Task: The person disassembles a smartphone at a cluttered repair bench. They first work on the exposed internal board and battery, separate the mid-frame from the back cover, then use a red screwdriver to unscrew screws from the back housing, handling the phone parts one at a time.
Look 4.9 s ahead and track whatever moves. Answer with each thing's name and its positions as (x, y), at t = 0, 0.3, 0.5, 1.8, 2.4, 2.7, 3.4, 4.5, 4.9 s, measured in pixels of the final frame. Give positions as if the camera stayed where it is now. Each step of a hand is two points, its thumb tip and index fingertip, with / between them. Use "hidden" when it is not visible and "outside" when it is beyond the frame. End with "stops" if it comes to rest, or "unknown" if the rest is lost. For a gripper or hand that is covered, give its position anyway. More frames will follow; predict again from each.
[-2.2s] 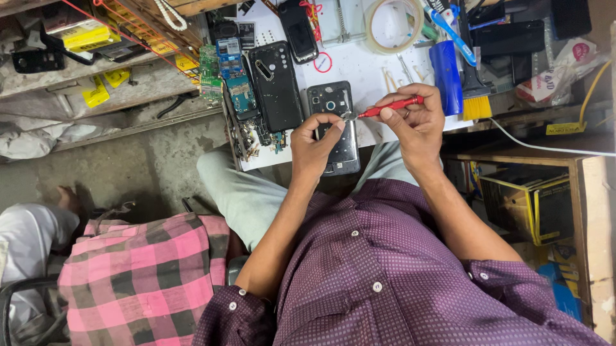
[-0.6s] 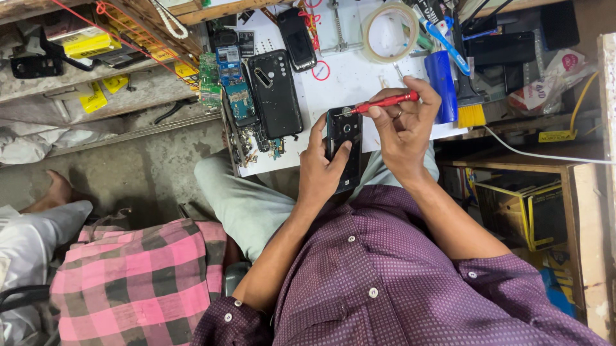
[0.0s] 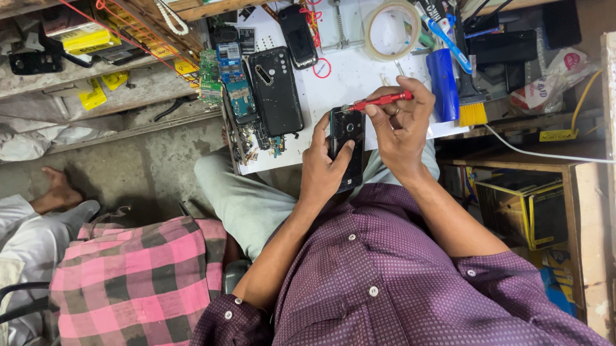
red screwdriver: (377, 102) (363, 109) (342, 110) (335, 101) (331, 99) (334, 104) (331, 99) (337, 99) (317, 112)
right hand: (369, 108)/(402, 81) (360, 114)/(371, 93) (351, 113)/(347, 95) (337, 104)/(337, 84) (333, 104)/(332, 82) (331, 108)/(331, 88) (331, 108)/(334, 85) (333, 104)/(339, 83) (319, 114)/(325, 100)

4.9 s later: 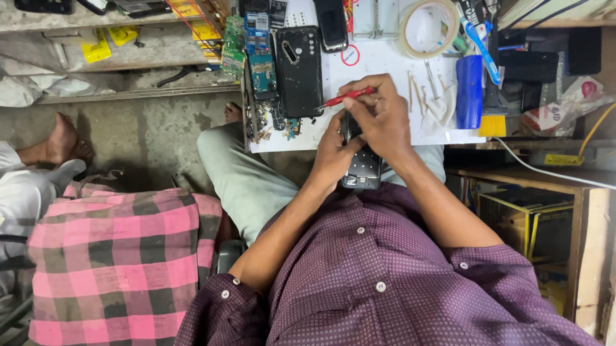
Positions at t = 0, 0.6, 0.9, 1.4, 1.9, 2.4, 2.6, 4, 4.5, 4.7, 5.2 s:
red screwdriver: (347, 97) (355, 92) (429, 91) (426, 97) (425, 98) (421, 106) (424, 105) (445, 94) (424, 93) (422, 93) (405, 86)
black smartphone with back cover removed: (362, 150) (361, 146) (367, 130) (368, 124) (368, 124) (368, 124) (368, 124) (371, 121) (370, 124) stops
left hand: (366, 138)/(356, 108) (366, 138)/(356, 107) (366, 125)/(352, 85) (376, 118)/(376, 111) (376, 119)/(377, 116) (373, 118)/(373, 114) (371, 117)/(372, 113) (374, 118)/(363, 92) (371, 122)/(357, 96) (373, 122)/(358, 95) (370, 123)/(353, 86)
right hand: (349, 100)/(358, 86) (360, 93)/(373, 81) (435, 86)/(458, 71) (430, 92)/(448, 77) (428, 93)/(448, 79) (423, 104)/(445, 93) (426, 104)/(448, 93) (437, 97)/(474, 78) (416, 99)/(446, 85) (413, 98)/(444, 84) (403, 88)/(421, 66)

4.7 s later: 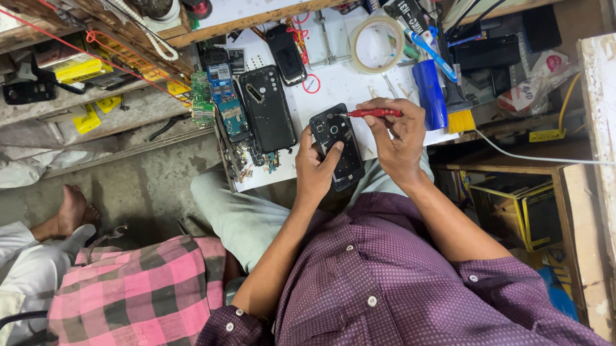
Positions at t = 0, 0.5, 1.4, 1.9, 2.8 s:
red screwdriver: (372, 113) (355, 110) (349, 102) (347, 102) (381, 84)
left hand: (340, 144)/(322, 121) (338, 146)/(314, 115) stops
right hand: (367, 119)/(389, 102) (355, 111)/(364, 91) (349, 103)/(360, 86) (347, 105)/(357, 87) (376, 92)/(400, 64)

